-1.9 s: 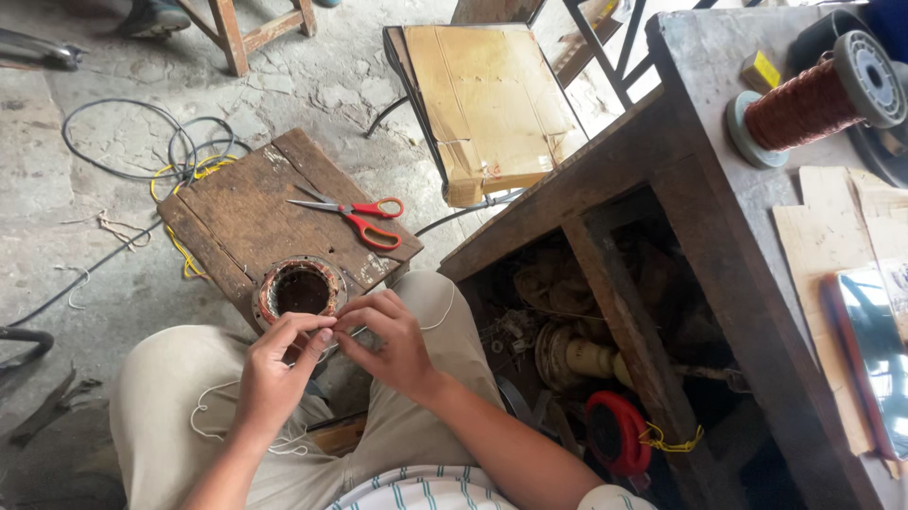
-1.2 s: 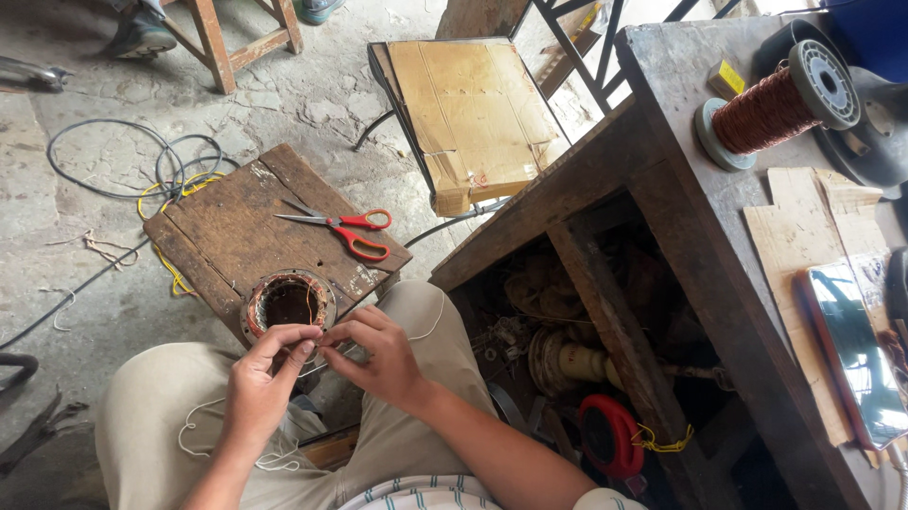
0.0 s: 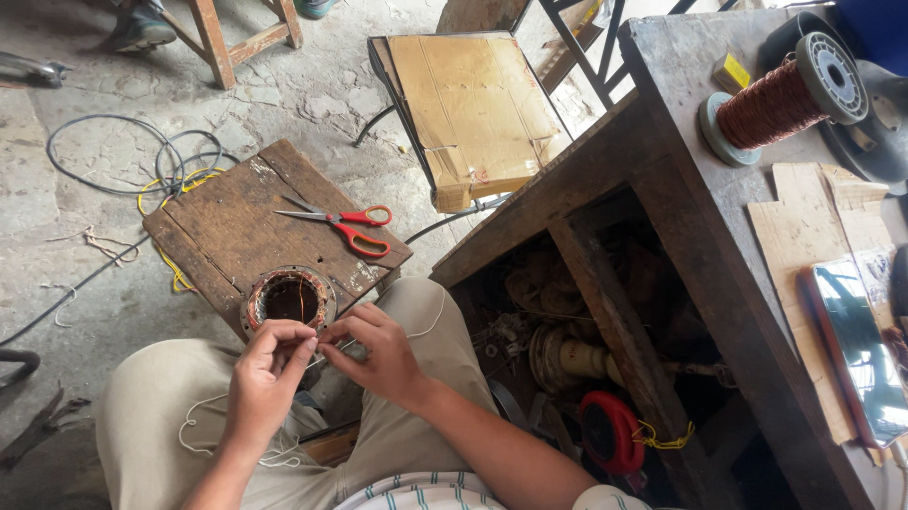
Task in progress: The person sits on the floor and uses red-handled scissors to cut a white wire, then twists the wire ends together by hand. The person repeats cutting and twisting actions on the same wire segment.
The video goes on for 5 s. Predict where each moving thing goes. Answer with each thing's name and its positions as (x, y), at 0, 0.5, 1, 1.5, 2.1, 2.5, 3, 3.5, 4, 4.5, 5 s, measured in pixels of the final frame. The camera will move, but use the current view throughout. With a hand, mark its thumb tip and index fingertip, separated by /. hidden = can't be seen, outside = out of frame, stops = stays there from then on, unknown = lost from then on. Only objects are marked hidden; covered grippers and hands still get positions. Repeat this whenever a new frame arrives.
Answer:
red-handled scissors: (338, 220) (338, 220) (338, 220) (338, 220) (338, 220) (352, 217) (390, 263) (345, 361) (331, 388) (333, 381) (334, 377)
thin white wire: (312, 361) (324, 354) (334, 340) (337, 335) (334, 335) (320, 343) (310, 343) (286, 334) (282, 329) (274, 321) (279, 322)
left hand: (311, 344)/(311, 337) (323, 342)/(322, 332) (330, 336)/(329, 321) (336, 338)/(338, 315) (331, 338)/(330, 313) (321, 336)/(320, 308) (307, 333)/(307, 297) (279, 327)/(279, 288) (277, 321)/(267, 285) (278, 326)/(267, 295) (284, 329)/(276, 297)
right hand: (325, 350)/(328, 338) (335, 350)/(335, 337) (344, 335)/(343, 325) (346, 329)/(347, 319) (371, 294)/(368, 283) (377, 236)/(367, 205) (383, 285)/(391, 265) (361, 391)/(344, 354) (352, 412)/(332, 387) (354, 404)/(336, 379) (356, 401)/(337, 375)

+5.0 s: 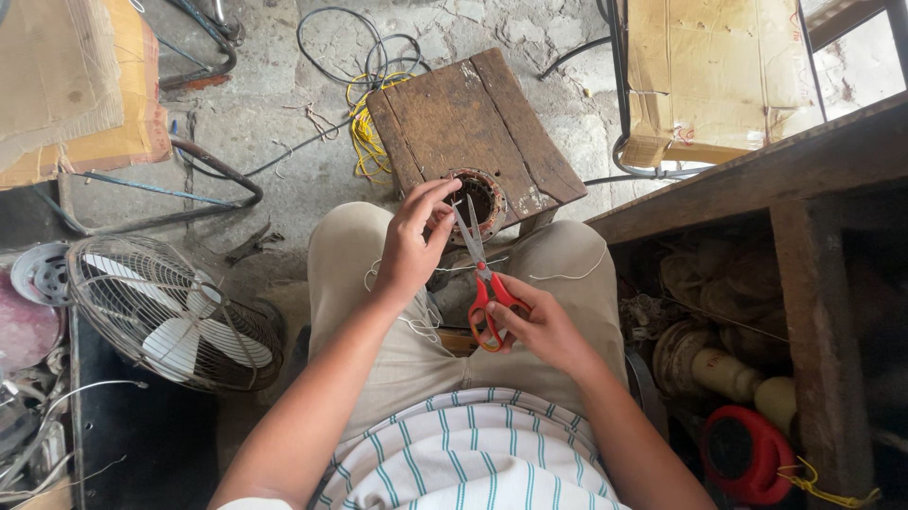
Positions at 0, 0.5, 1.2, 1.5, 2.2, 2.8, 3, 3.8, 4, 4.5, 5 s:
red-handled scissors: (484, 273) (488, 275) (498, 273) (499, 273) (503, 256) (495, 260) (496, 261) (498, 259) (494, 267) (477, 269) (482, 277)
thin white wire: (450, 208) (453, 210) (455, 222) (457, 223) (450, 259) (455, 264) (456, 265) (459, 265) (460, 262) (452, 247) (464, 251)
left hand: (451, 217)/(456, 183) (456, 220)/(458, 179) (453, 229)/(469, 200) (453, 230)/(464, 201) (456, 257)/(478, 206) (458, 261)/(489, 213) (461, 262)/(489, 213) (464, 263)/(496, 218) (468, 269)/(496, 221) (453, 244)/(475, 193) (459, 251)/(483, 198)
right hand: (492, 305)/(478, 277) (500, 306)/(477, 281) (509, 299)/(496, 269) (505, 293)/(496, 262) (526, 280)/(507, 246) (518, 288)/(499, 253) (526, 284)/(506, 252) (529, 279)/(503, 249) (520, 293)/(497, 258) (513, 300)/(486, 267) (500, 328)/(464, 297)

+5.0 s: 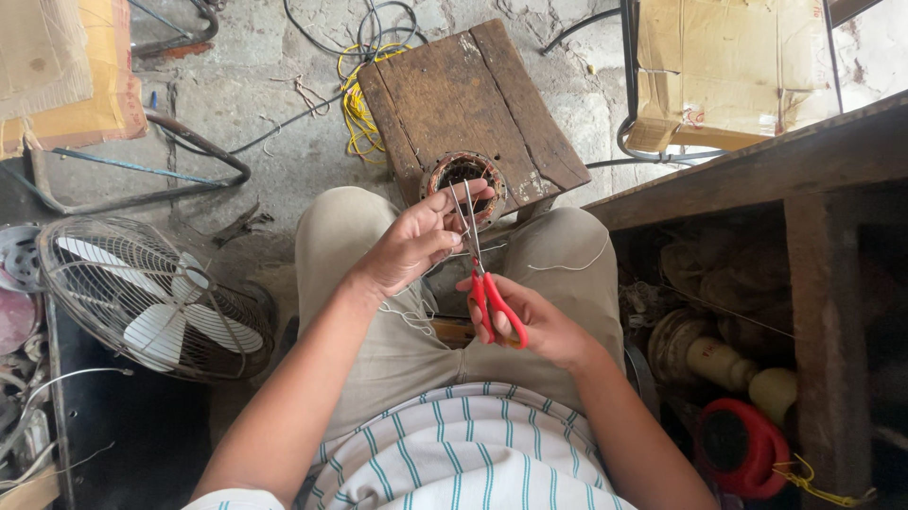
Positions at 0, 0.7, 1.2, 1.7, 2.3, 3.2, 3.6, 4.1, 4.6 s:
red-handled scissors: (478, 269) (476, 273) (510, 263) (510, 247) (500, 287) (484, 299) (484, 299) (484, 293) (492, 280)
thin white wire: (460, 241) (456, 248) (426, 192) (463, 233) (455, 244) (448, 261) (450, 258) (447, 248) (451, 238)
left hand: (454, 240)/(481, 185) (450, 238)/(487, 199) (429, 194)/(429, 146) (463, 232)/(462, 162) (451, 248)/(476, 176) (447, 255)/(491, 205) (448, 252)/(490, 201) (452, 250)/(490, 190) (449, 226)/(471, 170)
right hand: (496, 322)/(459, 287) (522, 322)/(450, 293) (504, 310)/(490, 269) (490, 288)/(514, 234) (528, 333)/(485, 305) (511, 350)/(472, 325) (487, 352)/(466, 306) (481, 329)/(479, 271) (484, 309)/(488, 257)

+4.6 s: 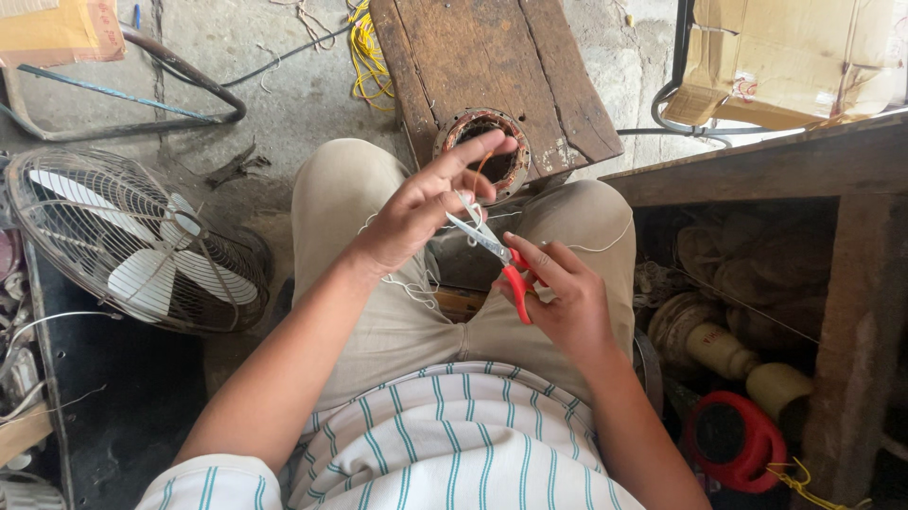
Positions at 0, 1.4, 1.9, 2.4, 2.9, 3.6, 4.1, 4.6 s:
red-handled scissors: (511, 261) (562, 140) (542, 97) stops
thin white wire: (470, 210) (466, 202) (507, 232) (516, 239) (519, 232) (508, 227) (512, 234) (511, 236)
short thin copper wire: (478, 171) (469, 161) (509, 208) (531, 219) hidden hidden hidden hidden
left hand: (469, 197)/(499, 132) (468, 188)/(465, 113) (502, 229)/(503, 160) (510, 235)/(516, 184) (511, 236)/(515, 224) (500, 228)/(500, 235) (506, 234)/(501, 232) (500, 237)/(496, 221)
right hand: (496, 289)/(507, 233) (564, 169)/(581, 157) (506, 253)/(522, 222) (537, 239)/(537, 230) (532, 238)/(526, 235) (515, 240)/(513, 234) (523, 241)/(521, 246) (524, 242)/(527, 253)

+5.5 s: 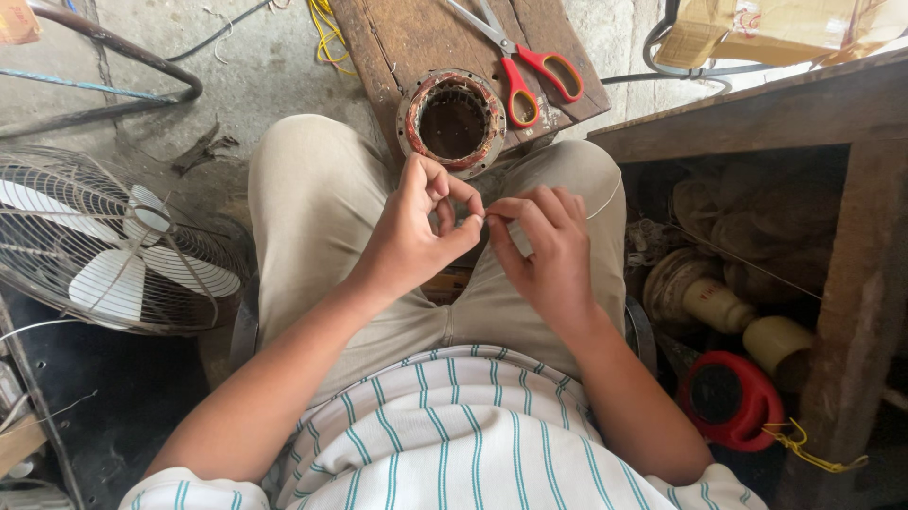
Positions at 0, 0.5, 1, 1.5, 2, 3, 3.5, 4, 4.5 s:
left hand: (478, 221)/(444, 191) (478, 230)/(461, 200) (471, 213)/(438, 183) (477, 215)/(447, 187) (480, 222)/(451, 191) (480, 223)/(455, 197) (480, 223)/(452, 189) (478, 223)/(451, 197) (481, 224)/(452, 201)
right hand: (496, 218)/(499, 211) (496, 230)/(500, 222) (513, 226)/(493, 195) (504, 212)/(497, 213) (503, 213)/(496, 216) (501, 216)/(494, 220) (499, 218)/(501, 218) (494, 226)/(500, 228) (499, 220)/(498, 221)

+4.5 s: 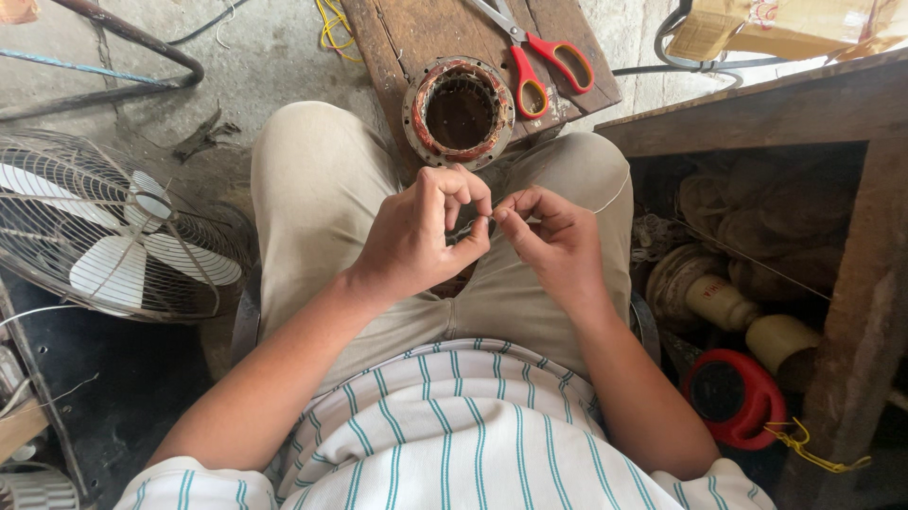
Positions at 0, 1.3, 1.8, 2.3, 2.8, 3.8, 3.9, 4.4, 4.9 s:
short thin copper wire: hidden hidden hidden (534, 218) (526, 212) (512, 201) (515, 201) (517, 204) (504, 213)
left hand: (487, 219)/(458, 195) (482, 217)/(454, 194) (488, 226)/(459, 199) (482, 223)/(457, 199) (493, 218)/(484, 186) (487, 209)/(496, 209) (497, 225)/(494, 211) (500, 220)/(486, 208) (493, 216)/(489, 221)
right hand: (505, 215)/(503, 216) (515, 209)/(507, 219) (510, 214)/(504, 219) (512, 213)/(508, 216) (515, 207)/(507, 214) (515, 206)/(514, 210) (515, 208)/(512, 212) (513, 213)/(512, 213) (522, 205)/(515, 213)

